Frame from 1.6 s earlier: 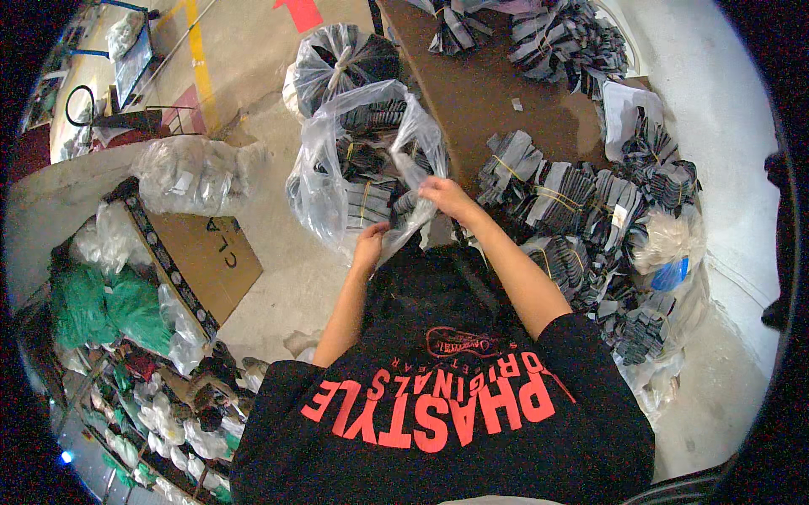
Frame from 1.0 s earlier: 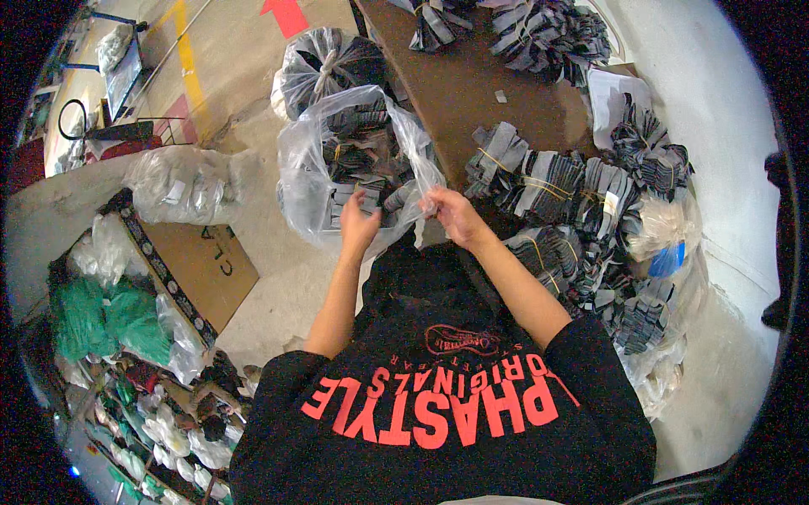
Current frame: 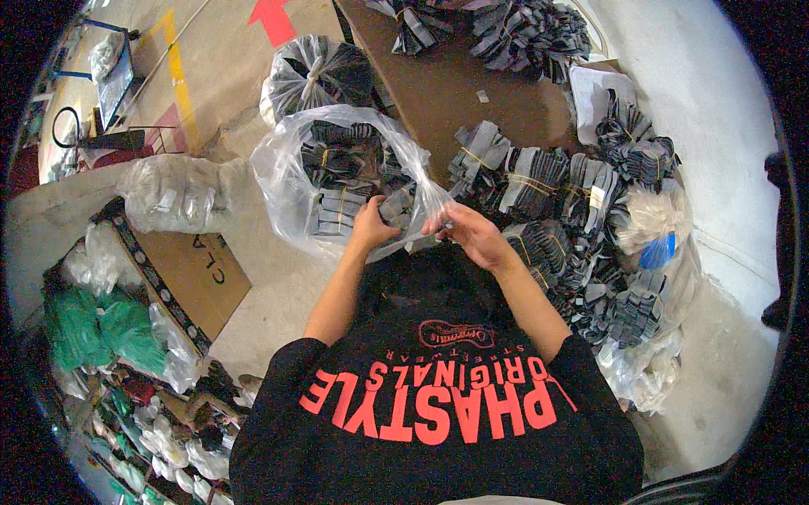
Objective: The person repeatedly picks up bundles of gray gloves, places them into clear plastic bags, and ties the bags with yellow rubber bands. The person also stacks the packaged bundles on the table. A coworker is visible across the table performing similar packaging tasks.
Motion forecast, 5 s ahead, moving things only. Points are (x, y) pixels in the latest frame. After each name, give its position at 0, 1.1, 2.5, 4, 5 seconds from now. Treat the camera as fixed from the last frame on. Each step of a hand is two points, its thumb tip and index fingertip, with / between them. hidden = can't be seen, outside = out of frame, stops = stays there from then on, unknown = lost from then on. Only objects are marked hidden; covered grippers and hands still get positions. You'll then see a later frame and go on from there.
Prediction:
clear plastic bag: (344, 181) (350, 177) (351, 184) (347, 200) (335, 220)
banded bundle of dark gray fabric pieces: (397, 208) hidden hidden (218, 205) (419, 209)
left hand: (397, 231)/(381, 197) (401, 219)/(404, 188) (344, 214)/(338, 185) (204, 211)/(212, 174) (316, 141)/(380, 131)
right hand: (451, 208)/(433, 225) (375, 265)/(364, 258) (364, 228)/(347, 224) (434, 281)/(400, 237) (429, 239)/(424, 210)

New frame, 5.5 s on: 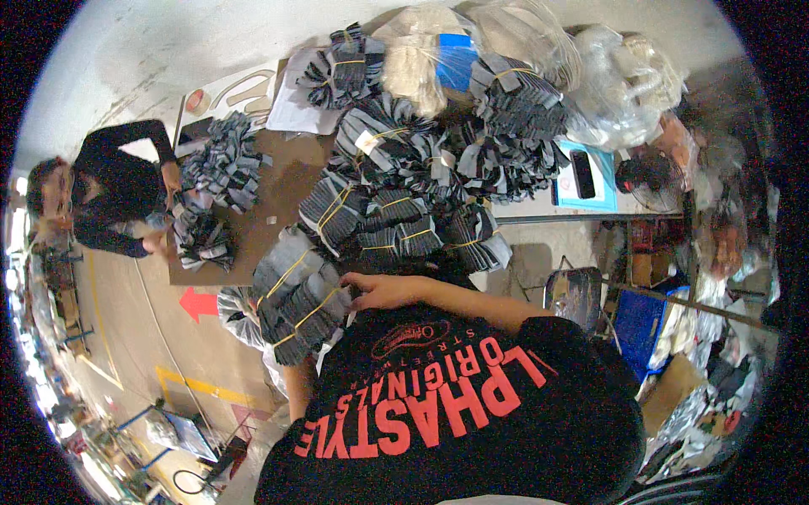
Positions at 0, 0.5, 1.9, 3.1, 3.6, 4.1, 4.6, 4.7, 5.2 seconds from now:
clear plastic bag: (281, 369) hidden (285, 353) (285, 353) (306, 338) (309, 337) (281, 331) (290, 357) (306, 339)
banded bundle of dark gray fabric pieces: (301, 295) (300, 316) (457, 42) (455, 29) stops
left hand: (249, 304)/(273, 274) (257, 327)/(276, 303) (274, 284)/(288, 257) (283, 258)/(287, 248) (324, 226)/(336, 222) (339, 230)/(345, 227) stops
right hand: (347, 311)/(333, 290) (337, 326)/(306, 295) (480, 28)/(473, 25) (341, 117)/(339, 119) (247, 252)/(227, 239) (215, 274)/(198, 269) (73, 311)/(71, 324) (149, 291)/(128, 298) (294, 255)/(292, 252)

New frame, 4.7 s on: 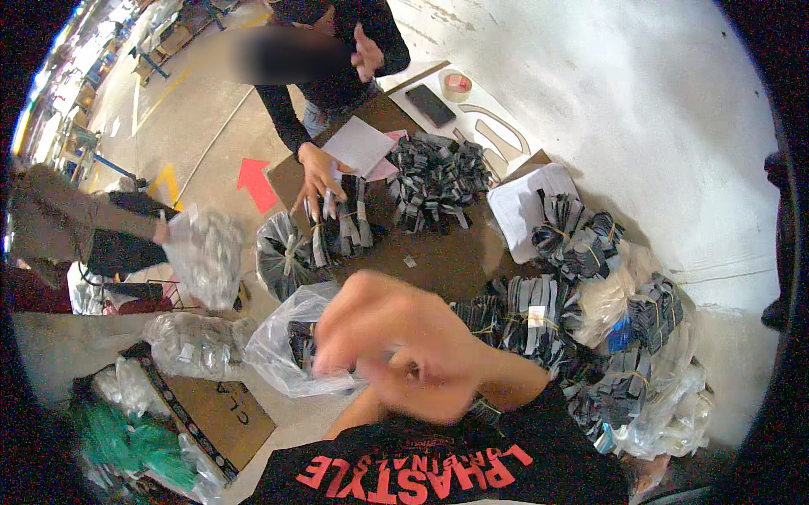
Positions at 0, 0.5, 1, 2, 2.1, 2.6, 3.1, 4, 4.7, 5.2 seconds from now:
clear plastic bag: (293, 338) (318, 340) (319, 338) (319, 343) (317, 343) (319, 336) (321, 337) (321, 337) (315, 338) (323, 338)
banded bundle of flat gray fabric pieces: hidden hidden hidden hidden hidden hidden hidden (310, 336) (311, 344) (337, 348)
left hand: (444, 330)/(442, 333) (446, 326)/(445, 329) (448, 325)/(448, 327) (443, 329)/(444, 324) (444, 328)/(444, 324) (442, 322)/(442, 318) (444, 325)/(446, 316) (350, 343)/(354, 337) (321, 360)/(306, 352) (351, 348)/(323, 371)
right hand: (360, 360)/(330, 350) (401, 307)/(401, 301) (398, 304)/(398, 297) (371, 272)/(360, 244) (373, 274)/(361, 244) (377, 271)/(363, 239) (400, 313)/(403, 291) (399, 330)/(402, 322) (411, 314)/(410, 313) (409, 320)/(408, 320)

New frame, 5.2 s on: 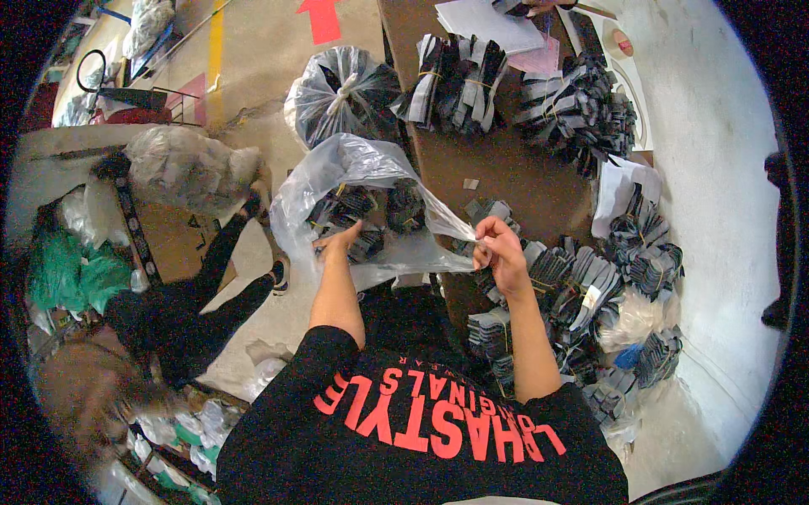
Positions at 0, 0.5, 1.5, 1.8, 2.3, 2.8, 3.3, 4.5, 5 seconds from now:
clear plastic bag: (360, 212) (367, 226) (330, 284) (320, 284) (326, 284) (371, 280) (396, 303) (315, 259) (324, 252)
banded bundle of flat gray fabric pieces: (345, 221) (353, 232) (356, 258) (379, 290) (363, 282) (276, 273) (317, 282) (429, 301) (424, 284)
left hand: (360, 226)/(318, 240) (365, 247)/(324, 247) (292, 272)/(330, 223) (337, 284)/(358, 230) (324, 254)/(354, 240) (255, 249)/(329, 223) (261, 270)/(321, 223) (388, 289)/(396, 241) (364, 277)/(388, 245)
right hand: (488, 238)/(481, 235) (485, 237)/(476, 236) (471, 317)/(470, 289) (401, 344)/(430, 315) (397, 319)/(411, 301) (405, 278)/(425, 275) (447, 300)/(444, 272) (475, 331)/(463, 264) (490, 290)/(467, 256)

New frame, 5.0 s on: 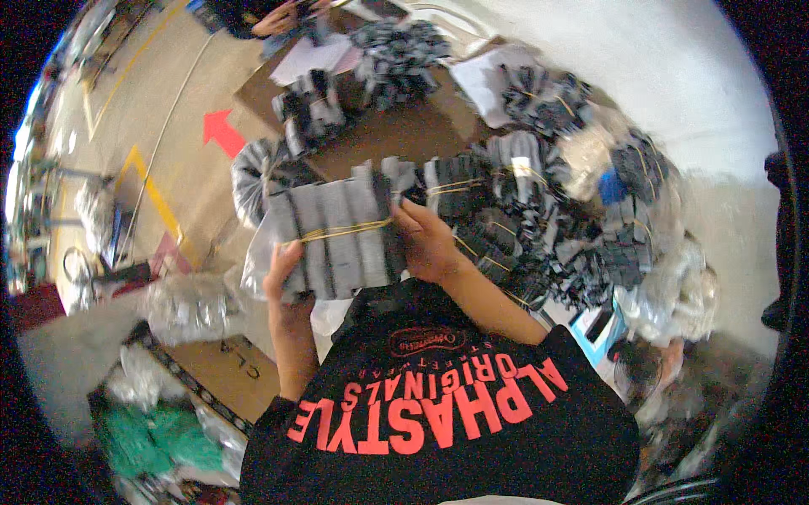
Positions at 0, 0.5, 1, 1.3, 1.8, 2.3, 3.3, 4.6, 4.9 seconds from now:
clear plastic bag: (272, 259) (344, 261) (327, 235) (314, 239) (303, 261) (276, 261) (274, 260) hidden (259, 280)
banded bundle of flat gray fabric pieces: (339, 235) (437, 118) (534, 149) (533, 158) stops
thick banded bundle of gray and black fabric pieces: hidden hidden hidden hidden (307, 279) (303, 273) (309, 256) (318, 260) (318, 267)
left hand: (289, 248)/(304, 228) (407, 106)/(415, 106) (526, 140)/(516, 144) (497, 154)/(489, 143) (268, 278)/(260, 261) (327, 282)/(288, 272) (326, 288)/(294, 279) (295, 284)/(302, 244) (276, 286)/(293, 246)
right hand: (399, 212)/(374, 206) (383, 272)/(372, 270) (405, 253)/(387, 245) (404, 256)/(391, 251) (383, 239)/(363, 227) (370, 256)/(355, 241) (361, 251)/(348, 242) (364, 269)/(374, 220) (359, 301)/(366, 231)

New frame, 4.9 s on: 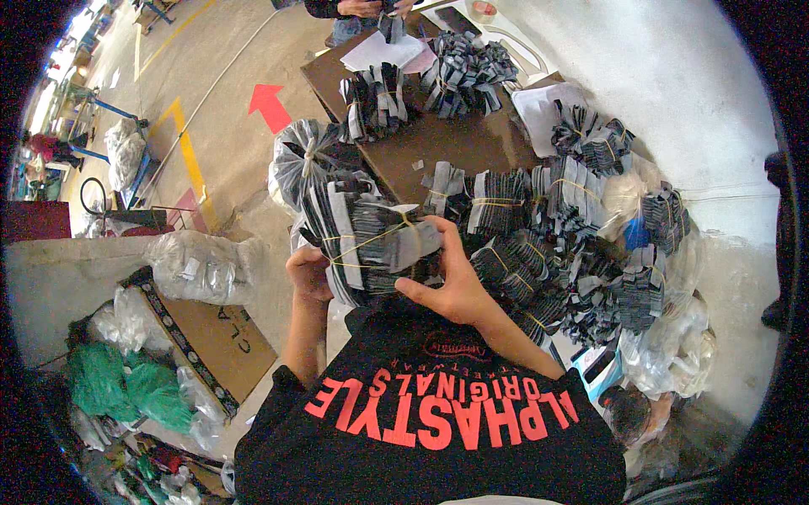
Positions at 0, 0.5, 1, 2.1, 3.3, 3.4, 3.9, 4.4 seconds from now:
clear plastic bag: (303, 240) (314, 249) (323, 243) (417, 244) (411, 220) (421, 217) (408, 209) (383, 218)
thick banded bundle of gray and black fabric pieces: (369, 240) (368, 248) (370, 250) (351, 182) (468, 145) (477, 144) (484, 149) (489, 141)
left hand: (311, 255)/(337, 221) (308, 236)/(346, 221) (326, 244)/(356, 231) (364, 168)/(403, 171) (452, 115)/(461, 123) (468, 117)/(472, 129) (473, 124)/(468, 133) (432, 147)/(438, 153)
right hand: (399, 284)/(421, 218) (395, 287)/(402, 233) (404, 267)/(402, 242) (480, 232)/(454, 242) (457, 253)/(450, 247) (458, 256)/(451, 249) (438, 259)/(434, 253) (452, 246)/(444, 236)

